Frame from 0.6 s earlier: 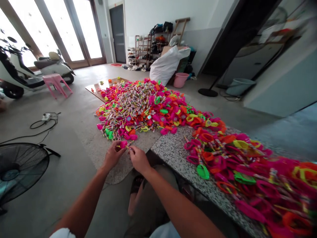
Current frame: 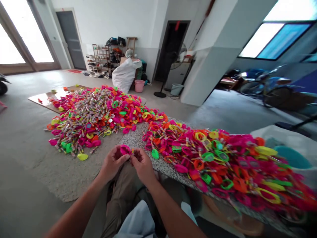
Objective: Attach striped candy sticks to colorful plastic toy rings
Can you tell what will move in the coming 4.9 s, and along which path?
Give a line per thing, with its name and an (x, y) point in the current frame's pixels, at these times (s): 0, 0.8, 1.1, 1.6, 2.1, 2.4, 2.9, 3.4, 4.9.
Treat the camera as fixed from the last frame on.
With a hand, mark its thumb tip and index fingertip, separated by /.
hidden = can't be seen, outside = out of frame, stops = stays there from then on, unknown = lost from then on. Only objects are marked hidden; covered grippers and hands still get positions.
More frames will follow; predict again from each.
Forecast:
pink plastic toy ring: (125, 150) (156, 160) (156, 158) (154, 156) (152, 158) (154, 160) (153, 158) (155, 155) (154, 161)
striped candy stick: (132, 152) (166, 155) (166, 157) (170, 161) (171, 164) (167, 164) (167, 163) (171, 158) (168, 166)
left hand: (128, 155)/(125, 150) (158, 166)/(160, 156) (158, 162)/(156, 153) (157, 161)/(152, 155) (151, 159)/(150, 154) (153, 160)/(152, 156) (150, 149)/(154, 155) (152, 152)/(154, 157) (158, 167)/(161, 160)
right hand: (129, 154)/(130, 153) (166, 158)/(163, 158) (167, 161)/(163, 157) (170, 165)/(164, 162) (169, 163)/(166, 162) (164, 164)/(163, 162) (166, 164)/(164, 161) (170, 158)/(167, 156) (164, 166)/(163, 163)

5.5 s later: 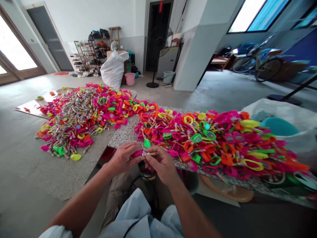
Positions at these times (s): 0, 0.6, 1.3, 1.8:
pink plastic toy ring: (137, 153) (138, 158) (141, 160) (142, 151)
left hand: (143, 158)/(144, 152) (144, 160)/(144, 156) (146, 160)/(147, 158) (146, 153)/(146, 143)
right hand: (146, 155)/(146, 153) (148, 158)/(147, 154) (151, 159)/(149, 155) (152, 149)/(151, 148)

